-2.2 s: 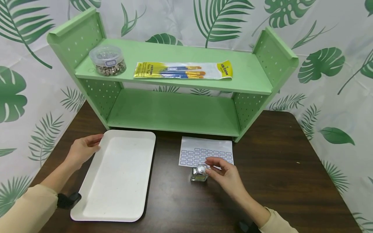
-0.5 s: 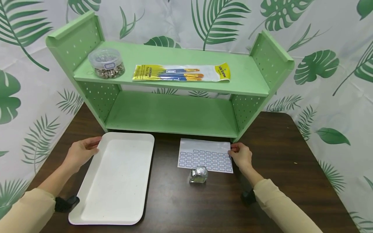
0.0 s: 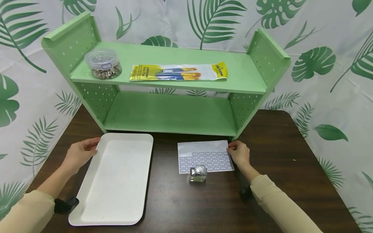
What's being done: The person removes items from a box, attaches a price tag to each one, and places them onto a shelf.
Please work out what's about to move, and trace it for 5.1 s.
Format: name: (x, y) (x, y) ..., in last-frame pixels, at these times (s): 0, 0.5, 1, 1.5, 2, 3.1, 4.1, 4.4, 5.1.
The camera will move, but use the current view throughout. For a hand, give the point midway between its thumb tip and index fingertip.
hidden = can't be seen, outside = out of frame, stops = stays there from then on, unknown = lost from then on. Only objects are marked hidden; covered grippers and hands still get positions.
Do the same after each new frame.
white sheet of blue-bordered labels: (205, 157) (204, 157) (202, 152) (203, 153) (203, 153) (203, 153) (201, 152) stops
small blue-bordered price sticker: (195, 154) (194, 155) (193, 148) (193, 149) (193, 150) (194, 150) (191, 148) (189, 145) (188, 147)
left hand: (101, 145) (101, 145) (100, 142) (155, 137) (176, 143) (180, 144) (177, 139) (181, 141) (188, 146)

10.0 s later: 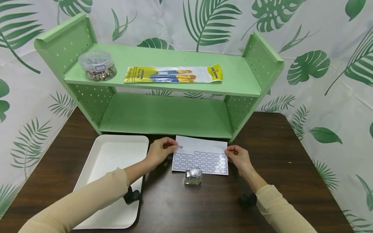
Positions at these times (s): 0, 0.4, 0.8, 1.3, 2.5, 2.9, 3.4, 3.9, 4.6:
small blue-bordered price sticker: (180, 147) (177, 147) (181, 146) (194, 150) (193, 182) stops
left hand: (179, 146) (175, 146) (181, 145) (193, 150) (191, 181) stops
right hand: (227, 151) (229, 150) (226, 147) (203, 150) (199, 183) stops

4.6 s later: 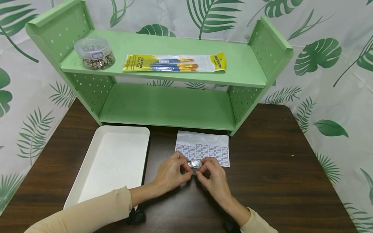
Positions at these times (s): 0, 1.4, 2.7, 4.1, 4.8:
right hand: (201, 173) (199, 169) (263, 106) (258, 101) (258, 101)

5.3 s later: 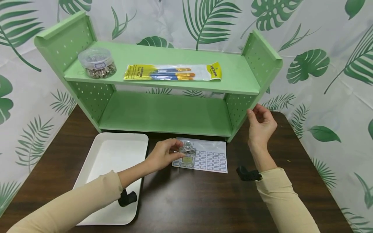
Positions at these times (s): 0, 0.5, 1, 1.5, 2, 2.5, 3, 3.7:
small glass perfume bottle: (187, 154) (182, 128) (181, 120) stops
small blue-bordered price sticker: (188, 155) (182, 128) (182, 121) stops
left hand: (186, 151) (180, 125) (180, 117) (180, 117) (180, 117) (180, 117) (180, 117) (170, 116)

